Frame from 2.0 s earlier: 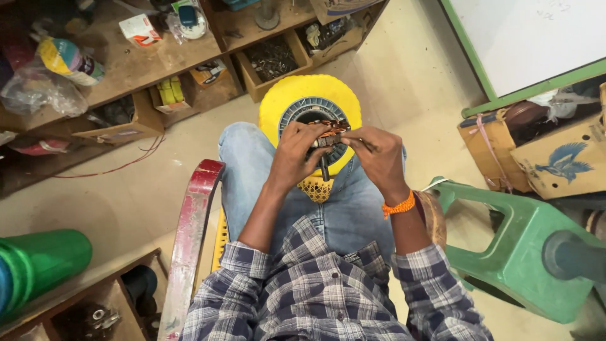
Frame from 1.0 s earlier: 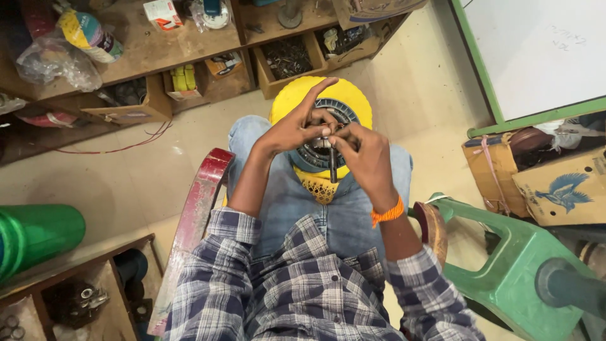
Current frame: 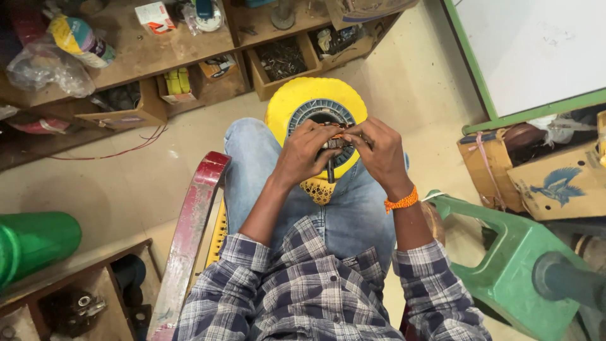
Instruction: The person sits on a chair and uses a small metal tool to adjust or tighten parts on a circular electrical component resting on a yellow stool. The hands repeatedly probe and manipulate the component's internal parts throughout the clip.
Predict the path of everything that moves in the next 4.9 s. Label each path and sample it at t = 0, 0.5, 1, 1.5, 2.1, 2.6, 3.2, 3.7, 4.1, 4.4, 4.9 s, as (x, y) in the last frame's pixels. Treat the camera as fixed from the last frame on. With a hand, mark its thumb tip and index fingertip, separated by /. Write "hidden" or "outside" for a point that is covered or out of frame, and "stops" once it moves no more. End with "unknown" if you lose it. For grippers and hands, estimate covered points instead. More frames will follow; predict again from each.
small thin metal tool: (362, 137) (358, 119) (354, 114) (348, 162) (387, 164) (365, 125) (362, 120) (349, 163) (346, 181) (377, 161) (364, 129)
left hand: (339, 154)/(339, 128) (341, 132)/(314, 87) (343, 129)/(333, 74) (329, 136)/(345, 94) (337, 153)/(340, 127) (341, 152)/(342, 125) (335, 129)/(336, 75) (326, 131)/(332, 76) (335, 148)/(342, 115) (339, 153)/(340, 127) (344, 151)/(339, 125)
right hand: (346, 136)/(351, 132) (342, 119)/(346, 115) (340, 113)/(346, 110) (332, 155)/(338, 155) (369, 156)/(372, 154) (350, 120)/(350, 119) (345, 117)/(351, 117) (332, 155)/(332, 157) (334, 171)/(334, 172) (362, 155)/(363, 151) (350, 126)/(353, 123)

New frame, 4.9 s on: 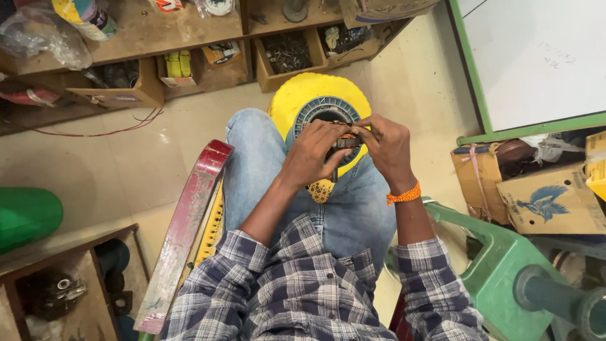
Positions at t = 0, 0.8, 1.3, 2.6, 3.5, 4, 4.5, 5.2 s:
small thin metal tool: (369, 131) (349, 155) (377, 176) (358, 137) (380, 163) (373, 141) (361, 116) (341, 163)
left hand: (349, 151)/(347, 125) (332, 135)/(345, 84) (343, 155)/(349, 127) (329, 133)/(338, 79) (339, 153)/(344, 128) (342, 152)/(345, 126) (344, 124)/(326, 69) (326, 131)/(332, 85)
right hand: (356, 127)/(360, 124) (334, 151)/(341, 149) (360, 169)/(361, 170) (340, 133)/(346, 131) (366, 156)/(368, 153) (357, 133)/(359, 129) (347, 116)/(349, 112) (326, 156)/(331, 155)

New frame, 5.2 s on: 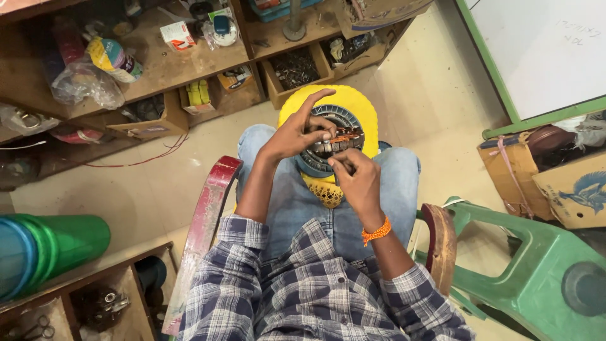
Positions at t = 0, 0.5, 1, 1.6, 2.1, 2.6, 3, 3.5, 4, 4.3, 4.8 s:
small thin metal tool: (347, 167) (379, 171) (372, 136) (361, 115) (350, 167) (370, 173) (369, 147) (361, 133) (353, 121) (354, 142) (350, 176)
left hand: (330, 137)/(331, 93) (344, 159)/(343, 133) (344, 156)/(343, 133) (344, 127)/(330, 76) (325, 140)/(328, 96) (342, 161)/(339, 137) (340, 159)/(336, 138) (341, 158)/(336, 138) (341, 128)/(324, 84) (329, 140)/(333, 90) (328, 141)/(342, 119)
right hand: (332, 161)/(338, 160) (362, 167)/(362, 166) (355, 133)/(356, 129) (345, 111)/(350, 109) (334, 162)/(338, 162) (357, 168)/(357, 170) (352, 142)/(356, 138) (346, 131)/(346, 129) (340, 120)/(341, 118) (337, 138)/(344, 136) (335, 171)/(337, 174)

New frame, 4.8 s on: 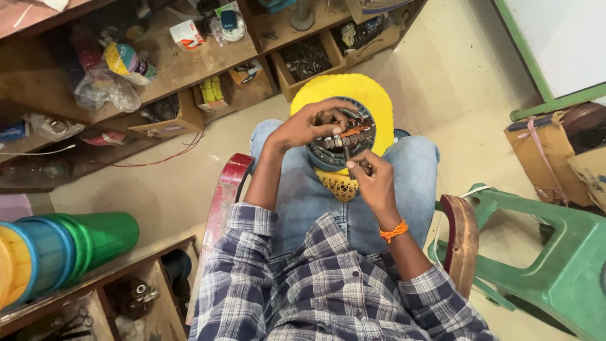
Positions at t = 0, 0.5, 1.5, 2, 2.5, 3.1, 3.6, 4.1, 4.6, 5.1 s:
small thin metal tool: (365, 168) (405, 158) (372, 111) (378, 149) (361, 170) (416, 148) (376, 111) (370, 109) (365, 159) (397, 165)
left hand: (340, 133)/(354, 110) (358, 150)/(356, 124) (360, 122)/(338, 71) (342, 135)/(345, 85) (343, 133)/(355, 101) (351, 152)/(352, 126) (355, 153)/(356, 126) (354, 125)/(344, 76) (339, 136)/(343, 88) (358, 151)/(354, 125)
right hand: (349, 163)/(351, 166) (387, 153)/(389, 151) (357, 111)/(360, 107) (359, 143)/(366, 133) (347, 165)/(349, 163) (396, 145)/(397, 141) (359, 110)/(362, 106) (354, 107)/(357, 105) (348, 151)/(352, 148) (378, 159)/(380, 159)

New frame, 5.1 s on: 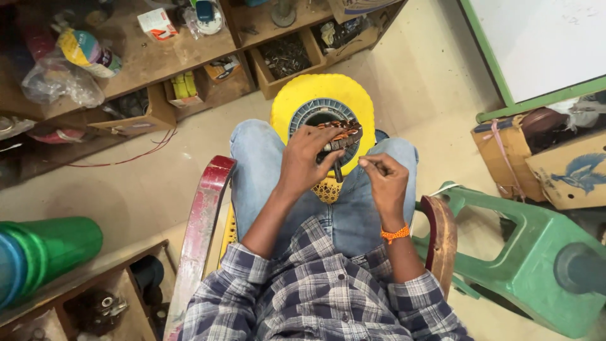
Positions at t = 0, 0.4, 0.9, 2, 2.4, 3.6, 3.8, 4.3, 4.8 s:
small thin metal tool: (379, 167) (373, 139) (354, 113) (382, 164) (372, 138) (352, 166) (358, 176) (380, 139) (356, 117)
left hand: (342, 154)/(339, 127) (340, 151)/(338, 128) (337, 129)/(301, 80) (344, 152)/(342, 125) (344, 153)/(344, 127) (327, 133)/(331, 88) (337, 154)/(342, 120) (342, 150)/(339, 128) (340, 129)/(316, 92)
right hand: (361, 161)/(363, 160) (353, 135)/(357, 131) (337, 112)/(345, 110) (362, 160)/(364, 159) (353, 134)/(357, 129) (337, 163)/(340, 165) (342, 171)/(343, 174) (361, 135)/(366, 132) (342, 118)/(346, 115)

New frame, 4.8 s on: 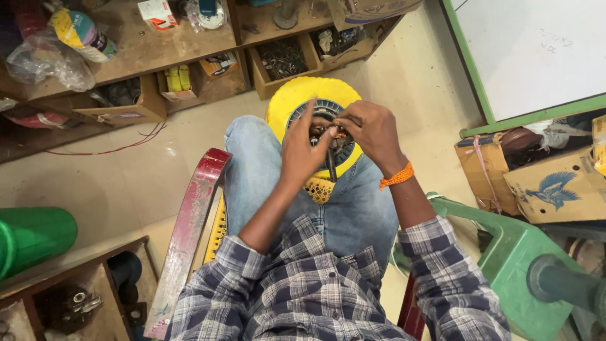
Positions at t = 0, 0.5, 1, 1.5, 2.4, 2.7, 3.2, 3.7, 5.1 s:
small thin metal tool: (352, 120) (348, 142) (354, 172) (381, 145) (350, 127) (347, 159) (362, 176) (371, 136) (345, 171)
left hand: (336, 131)/(315, 94) (325, 134)/(330, 81) (329, 146)/(335, 108) (340, 153)/(337, 129) (329, 134)/(326, 78) (324, 135)/(335, 90) (339, 158)/(342, 120) (339, 154)/(341, 128) (325, 135)/(330, 101)
right hand: (338, 120)/(342, 118) (331, 141)/(336, 137) (338, 167)/(341, 171) (361, 142)/(367, 138) (332, 125)/(340, 123) (331, 155)/(336, 153) (344, 173)/(343, 173) (353, 134)/(358, 131) (328, 166)/(330, 169)

